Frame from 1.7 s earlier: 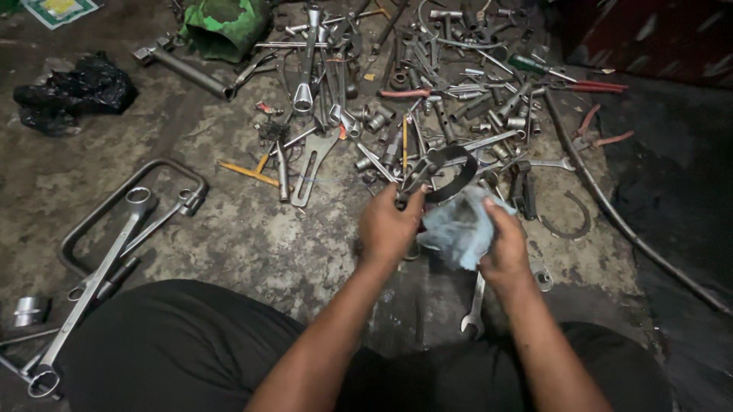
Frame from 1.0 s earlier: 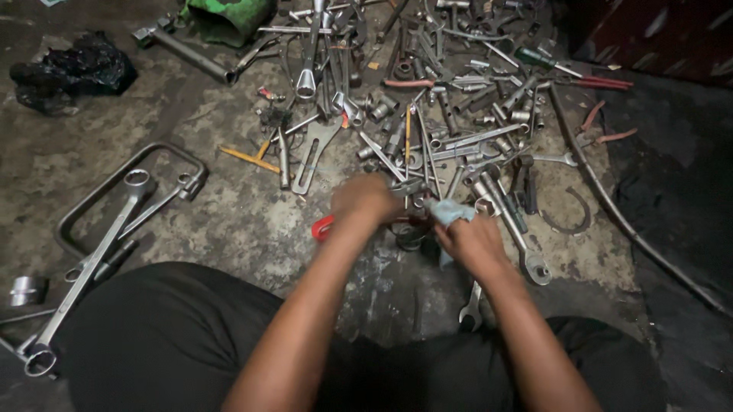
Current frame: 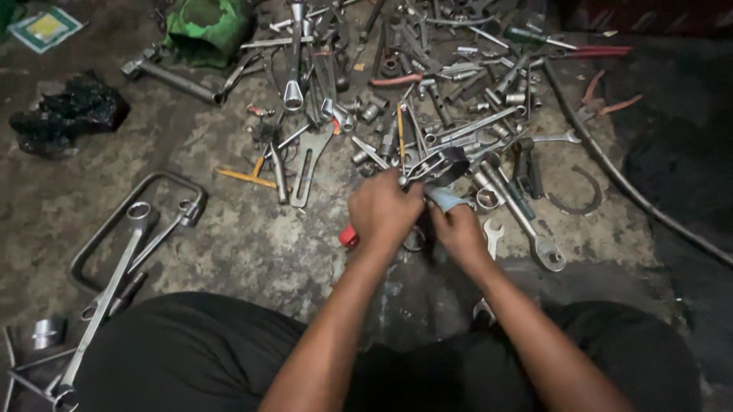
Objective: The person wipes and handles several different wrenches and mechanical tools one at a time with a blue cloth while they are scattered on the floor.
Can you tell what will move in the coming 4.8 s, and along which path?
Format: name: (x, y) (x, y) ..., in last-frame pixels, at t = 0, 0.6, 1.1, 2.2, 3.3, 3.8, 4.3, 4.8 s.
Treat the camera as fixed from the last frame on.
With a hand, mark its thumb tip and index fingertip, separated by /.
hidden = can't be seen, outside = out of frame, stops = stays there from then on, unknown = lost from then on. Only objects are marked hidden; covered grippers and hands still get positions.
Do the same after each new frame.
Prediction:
red-handled oil filter strap wrench: (421, 172) (432, 188) (439, 191) (441, 172) (429, 173) (433, 167) (433, 166) (437, 184)
light blue cloth: (448, 200) (504, 187) (494, 197) (455, 225) (482, 195) (478, 200) (456, 200) (483, 195)
left hand: (417, 183)/(398, 184) (419, 194)/(406, 185) (428, 198)/(413, 191) (440, 188)/(424, 184) (420, 192)/(414, 186) (417, 189)/(408, 150) (416, 196)/(414, 172) (428, 193)/(424, 191)
right hand: (433, 202)/(432, 192) (476, 196)/(475, 180) (491, 195)/(483, 183) (478, 198)/(465, 194) (471, 199)/(475, 185) (452, 206)/(456, 195) (454, 206)/(446, 200) (450, 204)/(456, 190)

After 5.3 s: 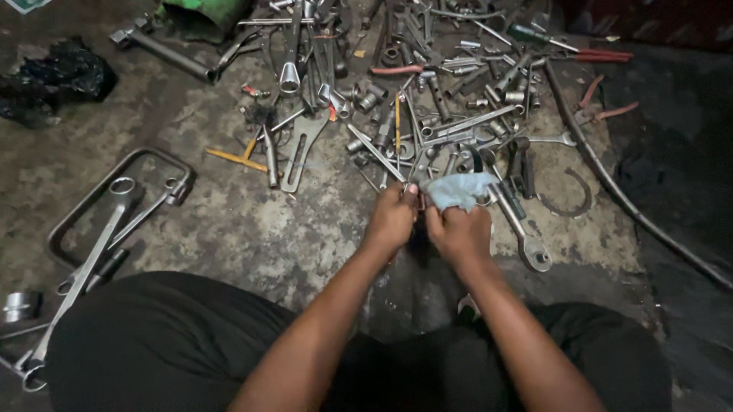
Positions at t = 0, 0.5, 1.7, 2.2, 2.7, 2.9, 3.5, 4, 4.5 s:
red-handled oil filter strap wrench: (421, 174) (416, 177) (416, 192) (417, 190) (416, 186) (415, 182) (405, 200) (404, 194) (411, 185)
light blue cloth: (458, 190) (449, 191) (447, 191) (443, 197) (448, 195) (444, 191) (429, 204) (433, 205) (438, 205)
left hand: (413, 187)/(417, 202) (409, 196)/(404, 194) (413, 195)/(411, 199) (416, 197)/(410, 197) (412, 195)/(408, 204) (409, 194)/(406, 202) (392, 190)/(403, 216) (387, 180)/(408, 207) (382, 164)/(414, 196)
right hand: (432, 207)/(436, 202) (427, 205)/(433, 198) (431, 207)/(432, 193) (429, 208)/(435, 198) (430, 208)/(435, 200) (433, 207)/(434, 194) (421, 220)/(418, 206) stops

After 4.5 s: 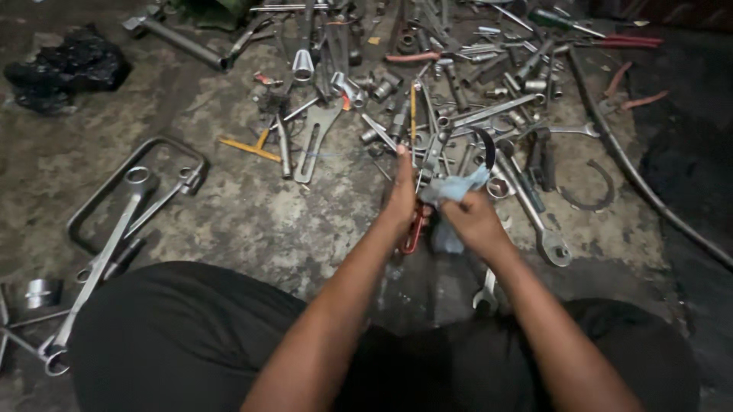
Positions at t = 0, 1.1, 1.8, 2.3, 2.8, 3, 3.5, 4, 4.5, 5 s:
red-handled oil filter strap wrench: (428, 172) (381, 130) (416, 127) (403, 118) (412, 136) (404, 132) (144, 47) (106, 188) (179, 197) (179, 197)
light blue cloth: (456, 192) (432, 229) (419, 225) (433, 199) (409, 212) (402, 221) (439, 198) (491, 161) (502, 152) (446, 190)
left hand: (399, 150)/(430, 184) (368, 132)/(390, 148) (407, 142)/(413, 153) (393, 132)/(402, 147) (398, 150)/(396, 161) (388, 145)/(388, 157) (161, 78)/(135, 67) (148, 170)/(117, 174) (238, 113)/(217, 106) (432, 208)/(449, 148)
right hand: (442, 204)/(433, 198) (440, 211)/(422, 200) (415, 223)/(409, 224) (431, 211)/(428, 199) (412, 242)/(414, 242) (406, 252)/(409, 250) (459, 193)/(453, 177) (518, 154)/(515, 184) (499, 175)/(509, 195) (433, 219)/(430, 195)

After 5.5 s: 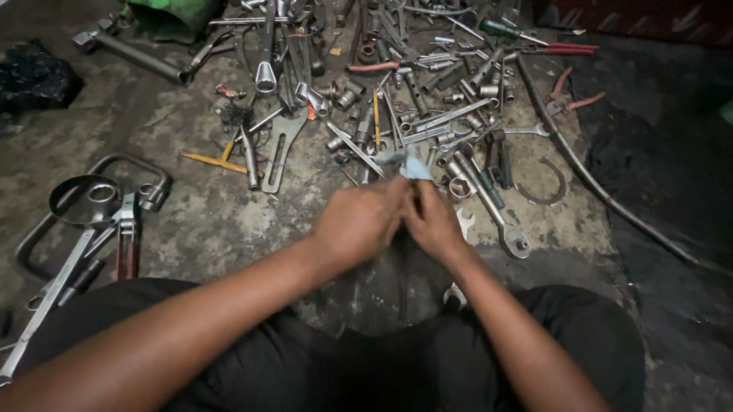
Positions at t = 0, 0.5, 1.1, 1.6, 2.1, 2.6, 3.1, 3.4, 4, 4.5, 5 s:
light blue cloth: (412, 168) (415, 180) (445, 209) (419, 224) (390, 256) (425, 219) (402, 218) (395, 224) (452, 193) (443, 194) (633, 166)
left hand: (398, 211)/(399, 190) (402, 219)/(397, 205) (431, 285)/(429, 268) (394, 181)/(389, 167) (382, 176)/(371, 169) (382, 191)/(373, 203) (371, 160)/(359, 152) (372, 161)/(356, 144) (355, 173)/(345, 157) (445, 247)/(447, 231) (476, 268)/(462, 261)
right hand: (403, 201)/(409, 183) (407, 206)/(412, 194) (435, 181)/(420, 177) (421, 197)/(400, 171) (388, 230)/(363, 229) (440, 176)/(414, 162) (383, 211)/(365, 193) (366, 225)/(347, 207) (448, 156)/(418, 169) (449, 175)/(432, 169) (655, 125)/(643, 112)

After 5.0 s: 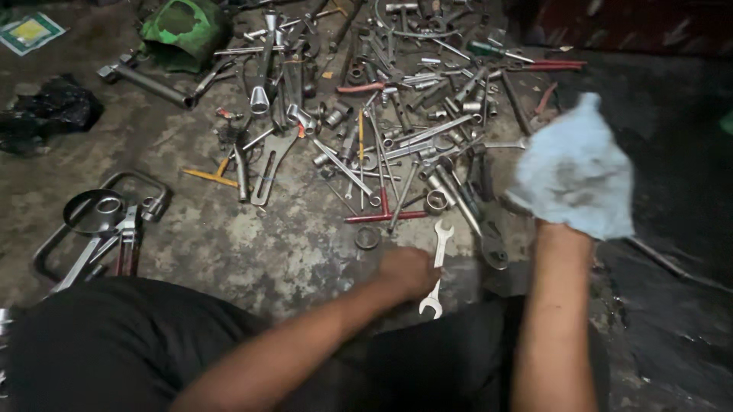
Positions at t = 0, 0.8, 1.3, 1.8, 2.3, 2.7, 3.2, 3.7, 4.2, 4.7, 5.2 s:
light blue cloth: (575, 174) (561, 182) (552, 180) (552, 184) (537, 189) (510, 197) (430, 211) (433, 216) (446, 196) (474, 191) (459, 187)
silver double open-end wrench: (438, 269) (449, 256) (452, 258) (464, 241) (456, 226) (427, 187) (391, 169) (381, 150) (388, 160) (392, 160) (385, 159)
left hand: (441, 274)/(429, 267) (440, 284)/(433, 279) (450, 290)/(432, 284) (440, 273)/(436, 265) (439, 257)/(435, 251) (417, 214)/(419, 197) (402, 211)/(401, 204) (410, 208)/(410, 209) (420, 212)/(428, 215) (426, 221)/(436, 225) (420, 219)/(432, 222)
right hand: (594, 135)/(580, 122) (586, 130)/(590, 125) (559, 131)/(552, 114) (569, 147)/(558, 133) (554, 159)/(544, 146) (529, 162)/(517, 159) (421, 180)/(405, 202) (412, 197)/(409, 209) (438, 182)/(432, 179) (508, 162)/(459, 156) (468, 150)/(451, 147)

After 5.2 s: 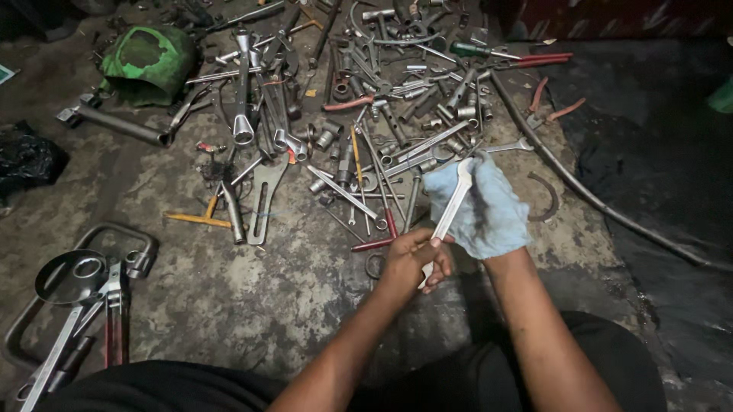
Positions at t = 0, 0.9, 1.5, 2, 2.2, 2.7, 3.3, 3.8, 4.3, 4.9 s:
light blue cloth: (481, 206) (486, 207) (483, 198) (475, 205) (468, 206) (466, 201) (488, 199) (476, 201) (427, 223) (441, 212)
silver double open-end wrench: (447, 220) (451, 226) (444, 222) (433, 212) (428, 215) (424, 215) (470, 216) (455, 205) (426, 177) (426, 189)
left hand: (440, 241)/(452, 243) (441, 248)/(451, 254) (420, 233)/(431, 237) (416, 225)/(391, 198) (416, 225)/(390, 197) (416, 223)/(393, 197) (447, 249)/(449, 252) (428, 230)/(439, 244) (402, 216)/(410, 230) (413, 231)/(422, 238)
right hand: (486, 166)/(466, 163) (503, 157)/(452, 179) (528, 159)/(468, 162) (505, 154)/(447, 170) (478, 148)/(443, 173) (457, 181)/(465, 164) (511, 157)/(485, 175) (496, 154)/(460, 168) (415, 204)/(404, 214) (452, 165)/(407, 181)

